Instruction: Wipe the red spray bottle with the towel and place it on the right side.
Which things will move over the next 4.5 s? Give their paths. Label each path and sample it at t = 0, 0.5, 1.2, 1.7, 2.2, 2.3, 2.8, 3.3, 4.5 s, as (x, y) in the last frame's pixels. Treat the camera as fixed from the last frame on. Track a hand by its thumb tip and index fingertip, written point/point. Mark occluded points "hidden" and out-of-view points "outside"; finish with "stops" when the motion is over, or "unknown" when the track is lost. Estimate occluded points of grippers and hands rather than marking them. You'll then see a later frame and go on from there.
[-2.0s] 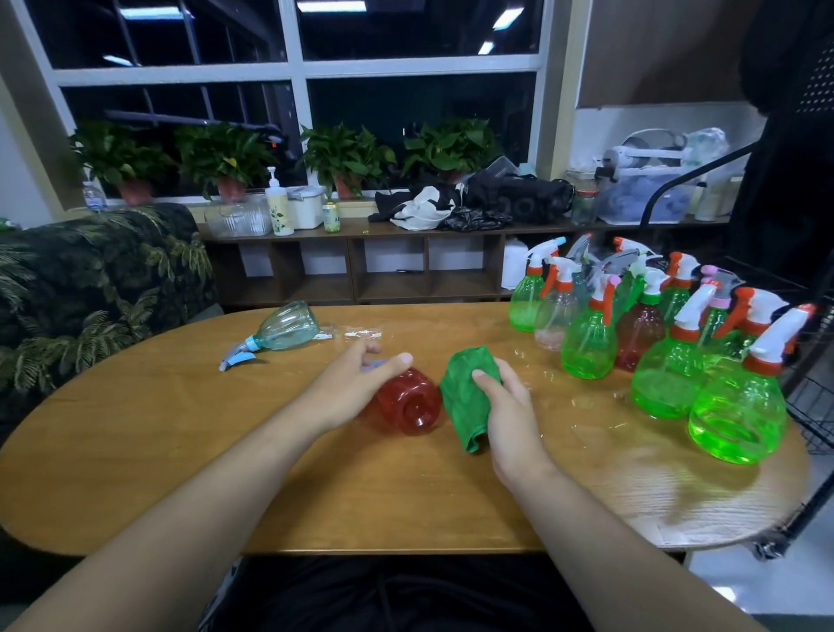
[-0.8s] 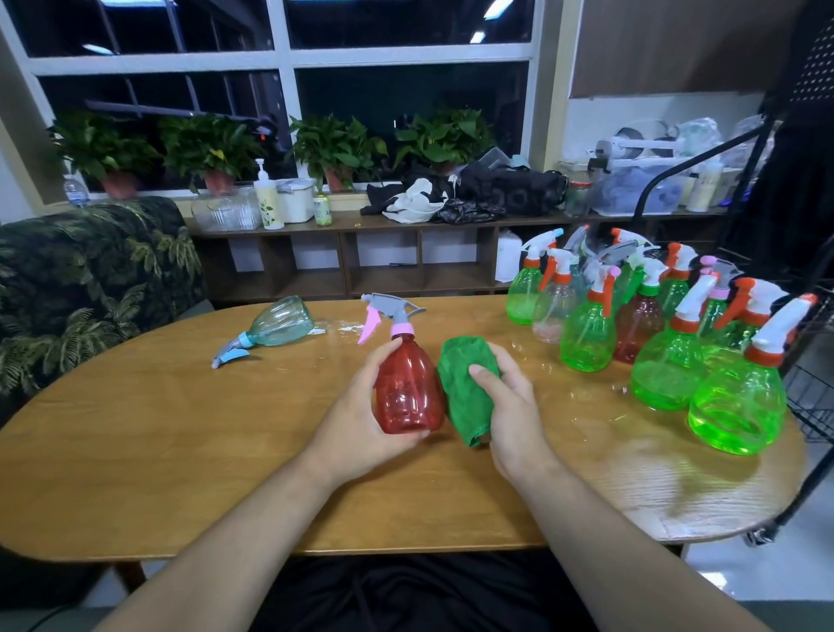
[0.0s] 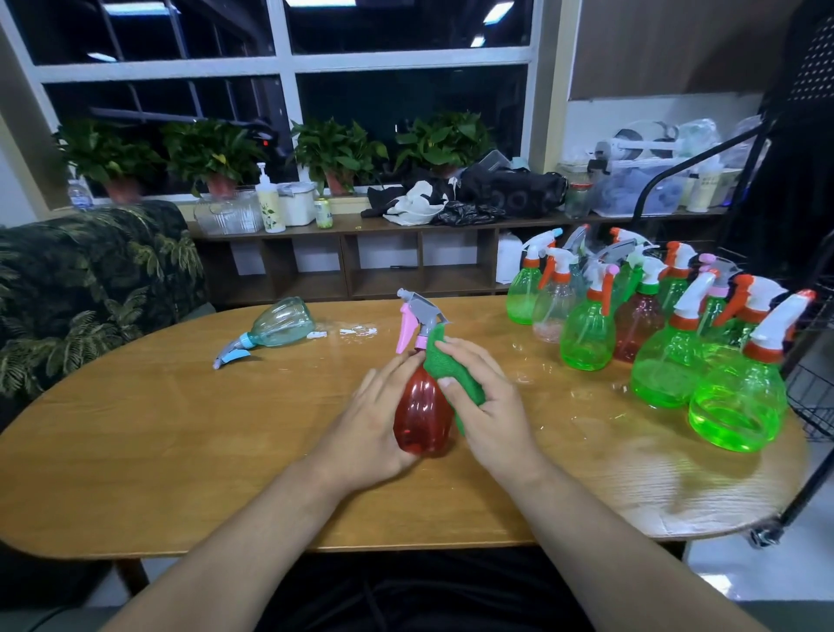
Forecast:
red spray bottle with pink trigger: (422, 404) (394, 376) (424, 400) (385, 372) (410, 394) (411, 396) (424, 398) (388, 373) (419, 393)
green towel: (451, 371) (417, 399) (458, 374) (426, 396) (439, 381) (443, 381) (455, 382) (424, 387) (455, 382)
left hand: (435, 438)/(418, 351) (417, 411)/(383, 335) (443, 441)/(420, 353) (420, 413)/(375, 330) (433, 437)/(403, 348) (435, 440)/(407, 349) (448, 449)/(422, 349) (429, 409)/(380, 333) (449, 441)/(412, 344)
right hand: (446, 380)/(438, 348) (433, 419)/(401, 401) (449, 368)/(440, 334) (435, 403)/(410, 371) (437, 377)/(423, 341) (435, 369)/(426, 335) (451, 348)/(436, 334) (420, 391)/(409, 358) (449, 365)/(440, 345)

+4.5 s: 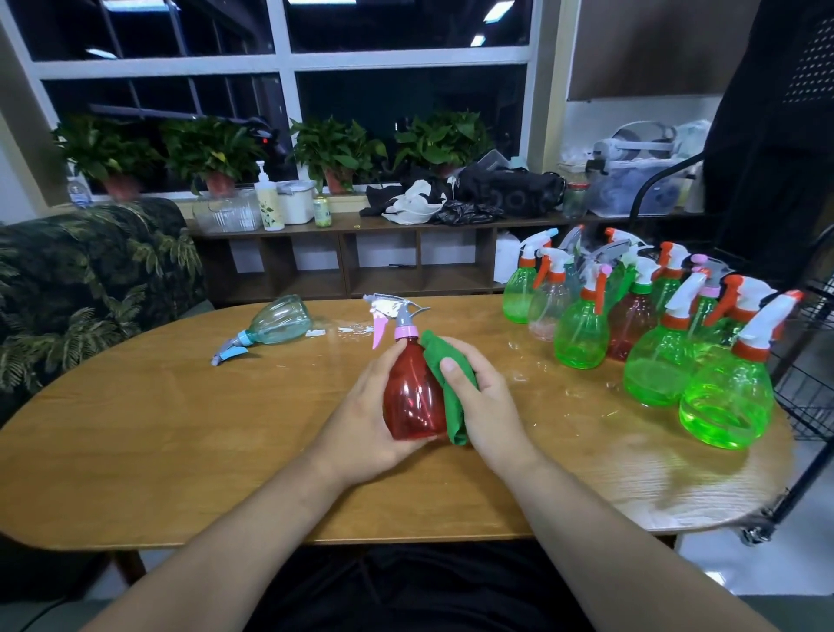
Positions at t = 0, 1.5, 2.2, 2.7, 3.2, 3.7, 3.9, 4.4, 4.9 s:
red spray bottle with pink trigger: (413, 390) (422, 401) (383, 371) (422, 401) (422, 401) (379, 370) (410, 392) (425, 398) (400, 384)
green towel: (448, 379) (455, 377) (415, 386) (465, 385) (457, 383) (414, 393) (441, 383) (465, 384) (433, 382)
left hand: (442, 437)/(407, 342) (444, 452)/(416, 350) (420, 408)/(375, 333) (441, 455)/(419, 355) (442, 449)/(414, 349) (420, 408)/(370, 334) (439, 439)/(405, 348) (444, 453)/(418, 352) (432, 425)/(394, 340)
right hand: (443, 362)/(435, 342) (445, 368)/(440, 341) (430, 401)/(406, 371) (463, 378)/(444, 347) (454, 385)/(437, 351) (430, 412)/(398, 383) (445, 395)/(424, 358) (460, 378)/(447, 343) (440, 400)/(417, 366)

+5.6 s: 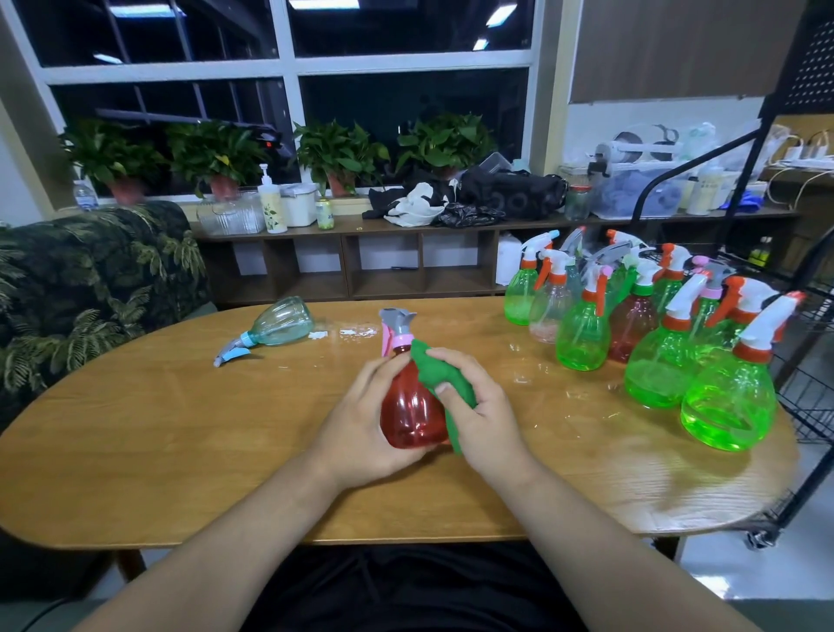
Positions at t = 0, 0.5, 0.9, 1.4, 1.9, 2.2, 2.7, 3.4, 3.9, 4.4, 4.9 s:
red spray bottle with pink trigger: (412, 397) (427, 400) (416, 395) (399, 387) (420, 397) (419, 401) (384, 372) (423, 402) (379, 371) (416, 389) (418, 402)
green towel: (443, 384) (466, 382) (448, 385) (426, 385) (458, 384) (450, 383) (403, 402) (457, 378) (407, 394) (454, 375) (448, 377)
left hand: (438, 446)/(412, 357) (448, 455)/(427, 354) (445, 442)/(414, 345) (431, 429)/(395, 342) (440, 445)/(414, 350) (442, 449)/(418, 349) (409, 415)/(373, 334) (444, 456)/(421, 350) (410, 410)/(372, 331) (441, 445)/(410, 345) (439, 449)/(415, 350)
right hand: (442, 386)/(428, 353) (458, 375)/(449, 344) (443, 388)/(433, 354) (436, 400)/(414, 366) (449, 371)/(436, 345) (445, 383)/(432, 350) (422, 416)/(388, 390) (449, 375)/(441, 342) (425, 412)/(398, 382) (446, 367)/(435, 340) (444, 380)/(434, 348)

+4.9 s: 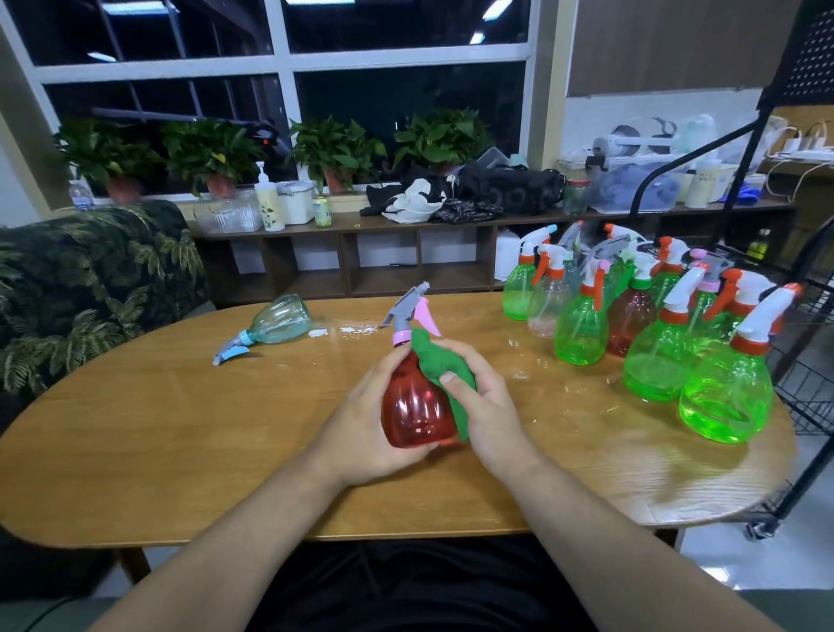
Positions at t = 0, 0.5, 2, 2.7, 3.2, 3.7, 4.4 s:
red spray bottle with pink trigger: (416, 397) (391, 372) (403, 374) (407, 379) (409, 388) (401, 383) (396, 379)
green towel: (446, 373) (427, 370) (457, 337) (452, 344) (405, 318) (439, 297) (453, 308)
left hand: (437, 444)/(412, 346) (420, 404)/(387, 339) (419, 380)/(390, 323) (421, 373)/(386, 321) (431, 387)/(405, 335) (421, 382)/(394, 327) (410, 373)/(377, 323)
right hand: (441, 375)/(431, 344) (434, 386)/(421, 352) (456, 326)/(462, 300) (433, 342)/(447, 311) (426, 335)/(396, 304) (451, 299)/(424, 272) (453, 299)/(443, 269)

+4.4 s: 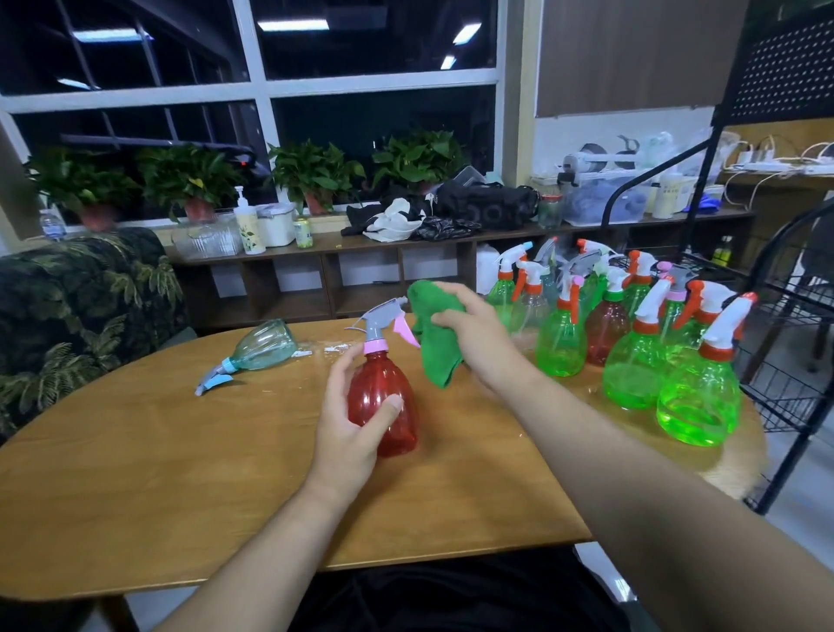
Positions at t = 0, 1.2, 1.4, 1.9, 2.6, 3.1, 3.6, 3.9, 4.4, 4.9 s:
red spray bottle with pink trigger: (383, 403) (395, 387) (393, 387) (409, 405) (398, 400) (404, 407) (395, 395) (446, 387) (562, 373) (593, 373)
green towel: (437, 330) (450, 397) (456, 390) (455, 360) (435, 335) (427, 317) (459, 382) (488, 405) (625, 393) (645, 396)
left hand: (397, 396)/(363, 348) (392, 382)/(378, 369) (410, 396)/(375, 368) (398, 393)/(378, 347) (394, 390)/(370, 341) (393, 394)/(379, 347) (389, 387)/(367, 341) (457, 389)/(432, 346) (569, 395)/(539, 350) (607, 391)/(563, 350)
right hand: (436, 321)/(425, 292) (448, 389)/(443, 355) (455, 382)/(455, 349) (451, 371)/(449, 335) (446, 346)/(427, 321) (427, 318)/(404, 291) (463, 370)/(445, 343) (484, 398)/(479, 359) (625, 379)/(632, 343) (656, 379)/(655, 361)

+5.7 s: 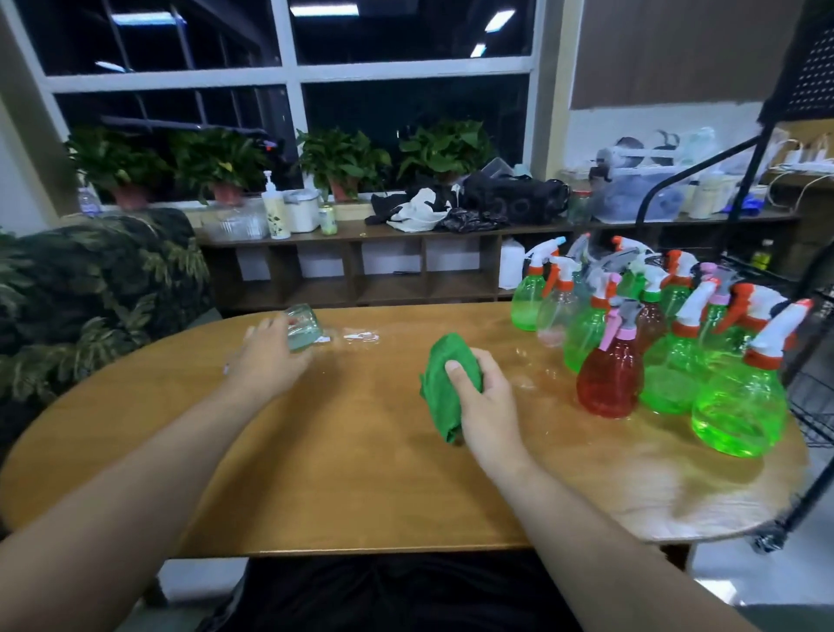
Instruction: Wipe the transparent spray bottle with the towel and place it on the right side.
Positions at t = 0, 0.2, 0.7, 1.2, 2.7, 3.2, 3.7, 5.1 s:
green towel: (448, 384) (459, 389) (459, 391) (463, 390) (487, 388) (451, 364) (431, 397) (428, 380)
transparent spray bottle with blue trigger: (289, 332) (292, 330) (305, 332) (360, 346) (420, 380) (431, 397) (408, 379) (397, 374)
left hand: (313, 352)/(292, 327) (314, 332)/(273, 309) (334, 325)/(291, 321) (377, 351)/(351, 326) (448, 431)/(407, 341) (446, 439)/(423, 353) (433, 421)/(395, 341) (442, 411)/(386, 338)
right hand: (451, 359)/(446, 357) (462, 364)/(460, 355) (462, 366)/(461, 355) (467, 366)/(466, 354) (491, 368)/(484, 361) (464, 377)/(438, 347) (454, 410)/(419, 391) (450, 394)/(413, 369)

